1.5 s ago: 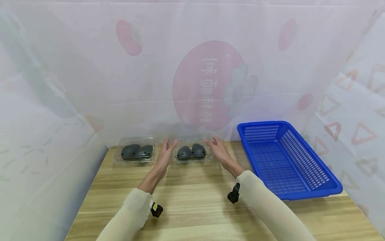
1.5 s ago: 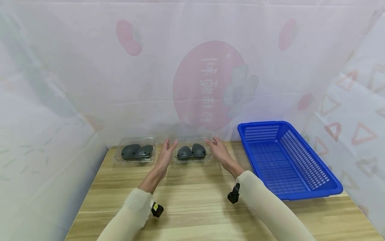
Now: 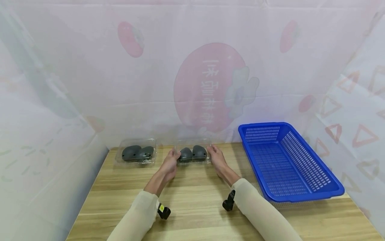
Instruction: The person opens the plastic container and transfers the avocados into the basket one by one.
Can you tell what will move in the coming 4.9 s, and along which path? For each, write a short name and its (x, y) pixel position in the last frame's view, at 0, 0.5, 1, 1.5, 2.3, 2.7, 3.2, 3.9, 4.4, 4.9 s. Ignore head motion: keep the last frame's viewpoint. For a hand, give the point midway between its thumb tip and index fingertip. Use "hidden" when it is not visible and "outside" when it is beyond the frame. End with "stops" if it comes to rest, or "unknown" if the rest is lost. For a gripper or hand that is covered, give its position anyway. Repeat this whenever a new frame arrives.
clear plastic clamshell container: (193, 152) (192, 155) (192, 159) (193, 164) (193, 167) stops
dark green avocado: (200, 153) (199, 156) (199, 159) (200, 164) (201, 168) (201, 167) (199, 164) stops
left hand: (172, 150) (170, 152) (170, 156) (170, 161) (173, 165) (171, 164) (179, 162) (200, 170) (206, 174) (210, 176)
right hand: (205, 145) (204, 147) (205, 151) (206, 156) (207, 160) (207, 160) (207, 161) (208, 169) (211, 173) (210, 178)

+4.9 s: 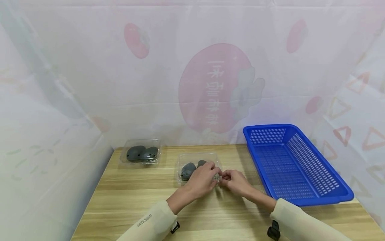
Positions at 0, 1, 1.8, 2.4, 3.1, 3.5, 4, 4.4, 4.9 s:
left hand: (214, 177) (214, 179) (214, 179) (214, 179) (214, 178) (215, 179) (216, 174) (207, 164) (190, 161)
right hand: (215, 180) (215, 182) (212, 182) (213, 181) (213, 181) (212, 183) (216, 184) (220, 178) (218, 171)

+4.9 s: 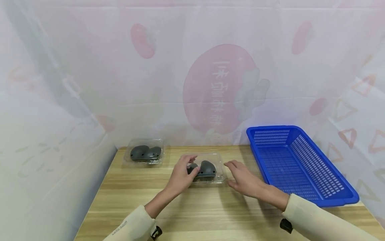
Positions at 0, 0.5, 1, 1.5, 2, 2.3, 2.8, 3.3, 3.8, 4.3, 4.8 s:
left hand: (193, 161) (179, 160) (171, 167) (174, 176) (176, 181) stops
right hand: (220, 172) (211, 172) (201, 175) (192, 176) (184, 178) (181, 180) stops

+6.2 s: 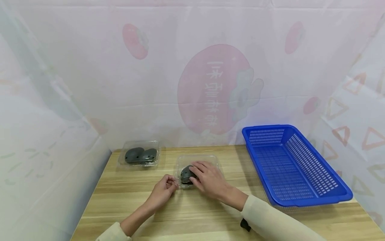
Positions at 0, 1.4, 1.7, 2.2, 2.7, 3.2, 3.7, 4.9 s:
left hand: (173, 183) (181, 170) (181, 169) (181, 171) stops
right hand: (185, 173) (192, 155) (193, 151) (200, 140) (207, 138) (209, 143) (210, 145) (213, 159)

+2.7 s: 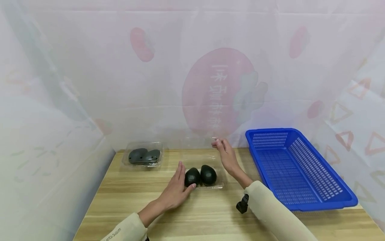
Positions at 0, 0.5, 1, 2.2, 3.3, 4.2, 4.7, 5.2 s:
right hand: (210, 140) (212, 145) (213, 147) (215, 161) (216, 150) (204, 158) (204, 173) (204, 179)

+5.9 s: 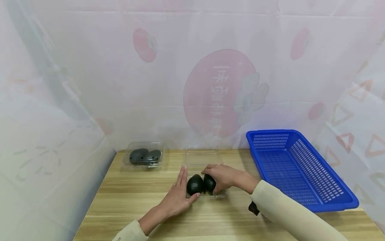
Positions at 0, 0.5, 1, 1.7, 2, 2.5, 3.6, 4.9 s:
dark green avocado: (211, 183) (209, 183) (208, 185) (208, 184) (210, 183) (211, 180) (215, 166) (233, 153)
right hand: (202, 183) (202, 184) (201, 186) (201, 186) (201, 185) (202, 182) (203, 169) (220, 154)

